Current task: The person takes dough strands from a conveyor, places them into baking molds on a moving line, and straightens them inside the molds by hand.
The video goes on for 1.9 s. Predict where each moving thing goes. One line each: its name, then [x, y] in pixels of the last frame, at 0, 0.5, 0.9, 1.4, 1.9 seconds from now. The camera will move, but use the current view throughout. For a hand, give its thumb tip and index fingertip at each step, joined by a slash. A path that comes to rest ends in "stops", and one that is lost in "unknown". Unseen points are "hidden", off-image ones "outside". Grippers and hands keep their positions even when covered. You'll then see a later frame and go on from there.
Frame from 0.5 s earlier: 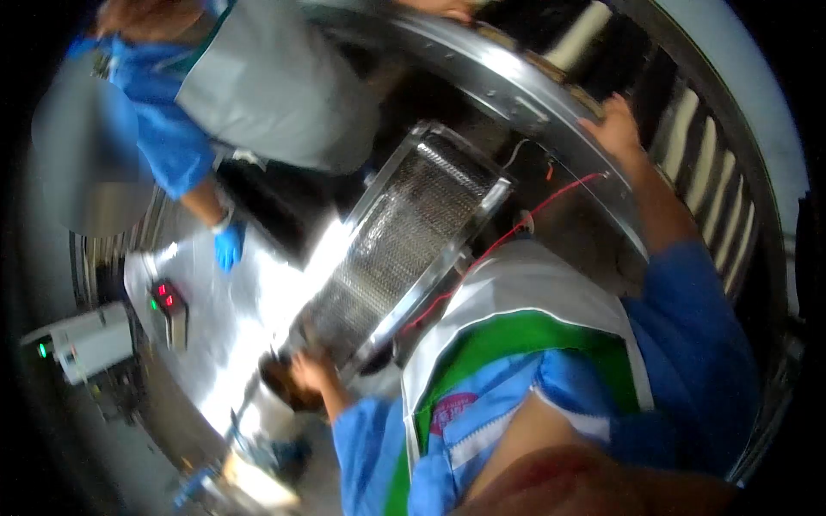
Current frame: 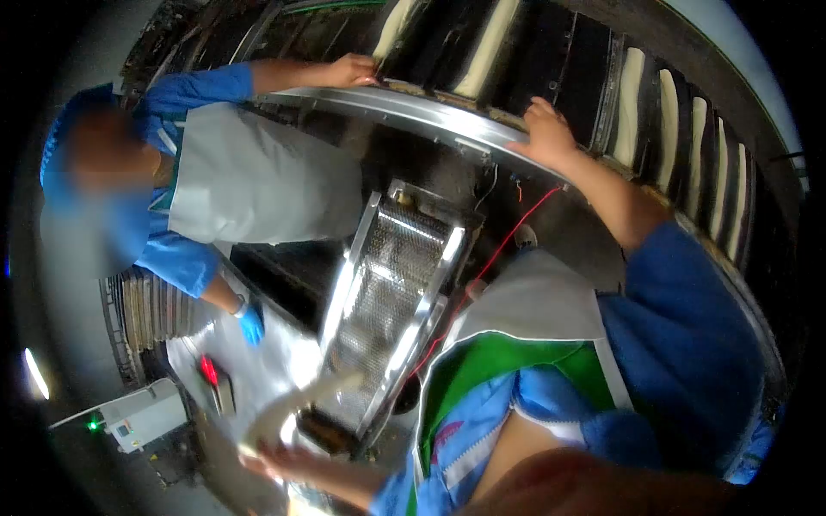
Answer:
long pale dough strand: [294, 401] [511, 45] [532, 56] stops
left hand: [250, 441]/[240, 446] [493, 98]/[473, 61] [479, 142]/[479, 123] [378, 351]/[365, 348] [370, 410]/[356, 412]
right hand: [510, 148]/[528, 118] [525, 153]/[531, 122] [532, 146]/[532, 116] [568, 158]/[571, 127] [555, 149]/[569, 118]

